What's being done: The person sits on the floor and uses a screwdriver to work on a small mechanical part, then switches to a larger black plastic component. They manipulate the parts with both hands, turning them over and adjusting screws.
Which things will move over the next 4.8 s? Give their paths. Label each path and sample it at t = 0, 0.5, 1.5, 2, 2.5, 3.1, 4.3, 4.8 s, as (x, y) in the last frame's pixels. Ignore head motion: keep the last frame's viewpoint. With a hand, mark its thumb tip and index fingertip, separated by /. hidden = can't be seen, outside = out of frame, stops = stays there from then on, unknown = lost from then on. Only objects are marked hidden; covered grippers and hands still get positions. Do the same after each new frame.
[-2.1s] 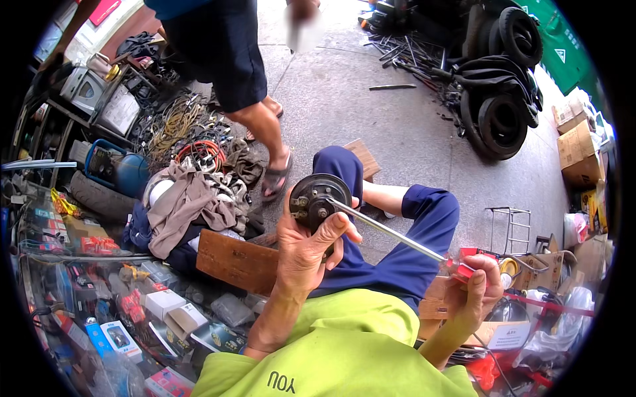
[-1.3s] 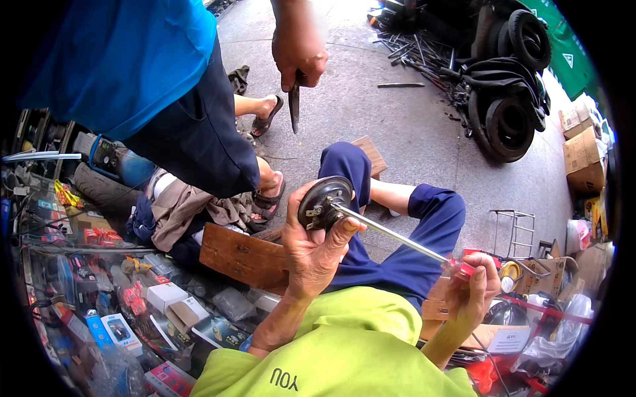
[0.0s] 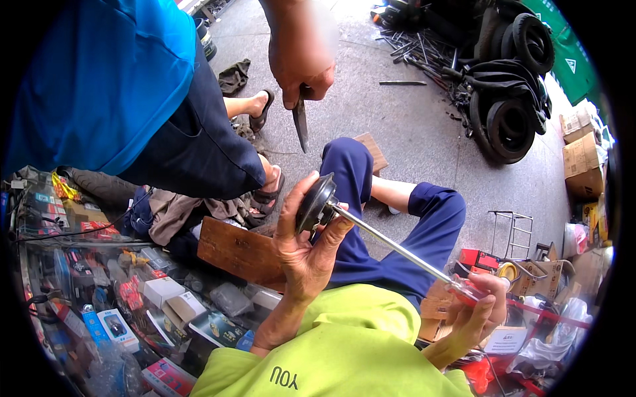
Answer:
round black electric horn: (317, 203) (325, 210) (322, 215) (321, 214) (325, 217) (326, 218) (323, 218) (331, 222)
left hand: (351, 219)/(312, 177) (361, 229)/(322, 182) (352, 231)/(312, 189) (355, 229)/(314, 186) (355, 231)/(315, 188) (354, 230)/(317, 190) (353, 231)/(316, 190) (357, 235)/(320, 192)
right hand: (488, 299)/(476, 277) (491, 301)/(487, 272) (478, 283)/(483, 265) (487, 279)/(480, 258) (474, 280)/(488, 255) (489, 280)/(489, 259) (493, 279)/(484, 261) (497, 272)/(493, 253)

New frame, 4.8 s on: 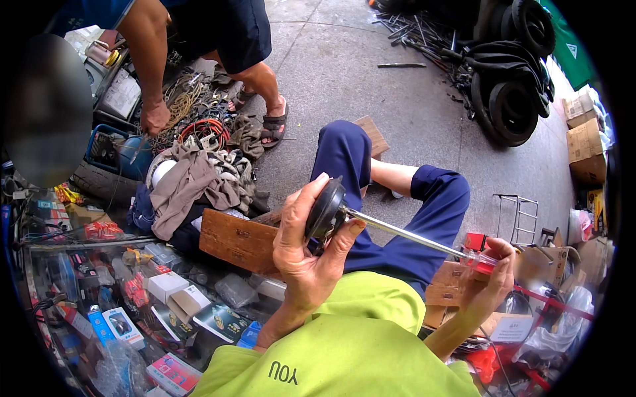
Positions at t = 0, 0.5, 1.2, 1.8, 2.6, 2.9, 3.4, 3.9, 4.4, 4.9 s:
round black electric horn: (327, 209) (336, 213) (342, 215) (343, 216) (348, 216) (363, 222) (371, 232) (358, 208) (351, 219) (341, 215)
long red-handled screwdriver: (424, 240) (434, 244) (439, 244) (438, 249) (444, 257) (464, 271) (465, 282) (494, 272) (486, 303) (476, 289)
left hand: (355, 222)/(314, 178) (361, 226)/(326, 181) (355, 226)/(333, 184) (355, 226)/(333, 184) (368, 231)/(340, 181) (384, 239)/(357, 186) (394, 248)/(367, 193) (388, 228)/(354, 165) (389, 247)/(356, 177) (383, 242)/(335, 172)
right hand: (502, 260)/(498, 239) (512, 262)/(503, 239) (504, 267)/(511, 241) (507, 270)/(508, 247) (522, 290)/(519, 266) (521, 307)/(531, 276) (523, 319)/(524, 292) (559, 322)/(562, 279) (539, 360)/(555, 328) (517, 351)/(551, 320)

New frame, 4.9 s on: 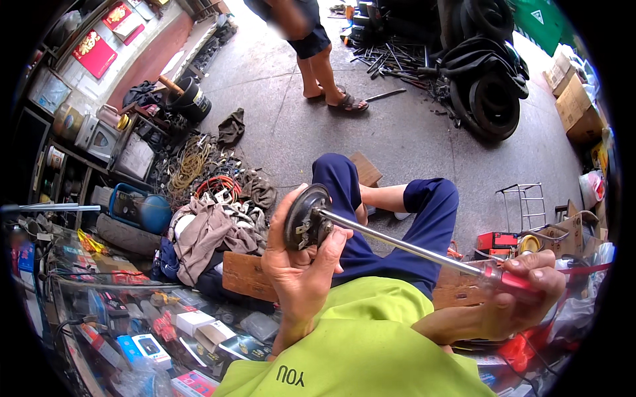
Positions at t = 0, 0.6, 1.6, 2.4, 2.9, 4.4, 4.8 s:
long red-handled screwdriver: (432, 256) (434, 245) (433, 242) (418, 232) (423, 228) stops
right hand: (496, 305)/(536, 269) (519, 277)/(536, 245) (510, 283)/(544, 243) (490, 267)/(528, 216) (495, 255)/(530, 203) (491, 253)/(514, 210) (488, 256)/(528, 207)

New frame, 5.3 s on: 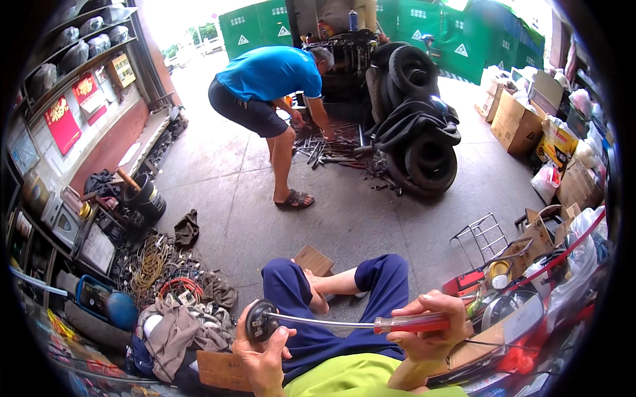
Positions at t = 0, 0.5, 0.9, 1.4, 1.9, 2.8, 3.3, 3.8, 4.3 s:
round black electric horn: (261, 322) (261, 321) (268, 322) (251, 327) (252, 328) (255, 325) (254, 327) (237, 335) (238, 329)
long red-handled screwdriver: (358, 325) (360, 326) (363, 324) (333, 330) (335, 339) (335, 341) (335, 337) (329, 352) (321, 347)
left hand: (284, 330)/(259, 304) (282, 329)/(265, 311) (290, 330)/(266, 305) (270, 334)/(247, 310) (262, 338)/(243, 310) (267, 337)/(247, 308) (270, 336)/(250, 310) (217, 350)/(233, 311) (217, 334)/(234, 310)
right hand: (379, 338)/(423, 301) (381, 340)/(421, 301) (393, 334)/(450, 291) (375, 347)/(389, 317) (375, 360)/(382, 343) (375, 358)/(380, 348) (371, 358)/(386, 343) (370, 368)/(376, 349) (363, 370)/(369, 346)

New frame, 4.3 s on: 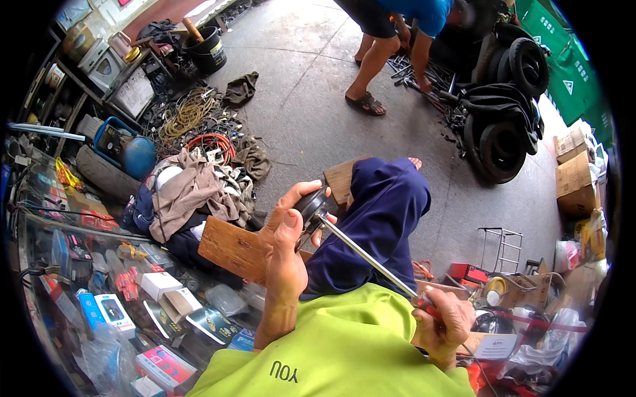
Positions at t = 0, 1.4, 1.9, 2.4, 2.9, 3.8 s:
round black electric horn: (310, 211) (303, 209) (293, 214) (275, 223) (266, 221) (265, 223)
long red-handled screwdriver: (381, 268) (367, 264) (355, 270) (362, 272) (354, 284) (345, 277)
left hand: (286, 210)/(309, 185) (285, 197)/(306, 187) (286, 210)/(301, 193) (284, 214)/(281, 193) (272, 209)/(277, 194) (267, 213)/(272, 195)
right hand: (409, 312)/(430, 289) (395, 300)/(405, 288) (382, 307)/(392, 290) (380, 293)/(391, 274) (368, 305)/(379, 284) (368, 296)/(357, 292)

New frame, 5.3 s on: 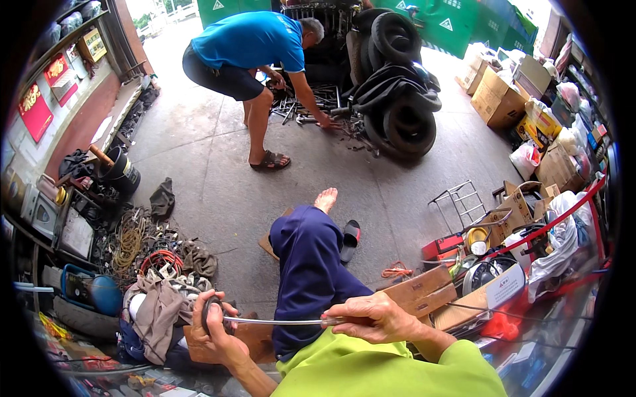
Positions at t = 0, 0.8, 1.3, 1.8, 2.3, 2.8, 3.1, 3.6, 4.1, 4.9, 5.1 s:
round black electric horn: (216, 317) (220, 318) (249, 295) (250, 298) (246, 289) (239, 295) (233, 299) (229, 297) (225, 301) (234, 300) (232, 301)
long red-handled screwdriver: (298, 323) (301, 324) (338, 293) (340, 300) (333, 287) (327, 285) (319, 287) (315, 294) (310, 300) (326, 293) (322, 294)
left hand: (208, 308)/(211, 293) (213, 306)/(216, 295) (219, 293)/(241, 272) (221, 295)/(237, 277) (215, 293)/(237, 270) (210, 295)/(231, 276) (202, 302)/(224, 280) (198, 307)/(219, 279) (233, 301)/(212, 280) (253, 301)/(221, 279) (251, 297)/(220, 281)
right hand: (338, 331)/(327, 315) (335, 330)/(328, 315) (376, 292)/(375, 283) (382, 292)/(376, 284) (388, 296)/(393, 276) (390, 265)/(389, 262) (381, 274)/(382, 253) (373, 290)/(385, 267) (371, 293)/(381, 269) (396, 273)/(392, 260) (397, 268)/(390, 262)

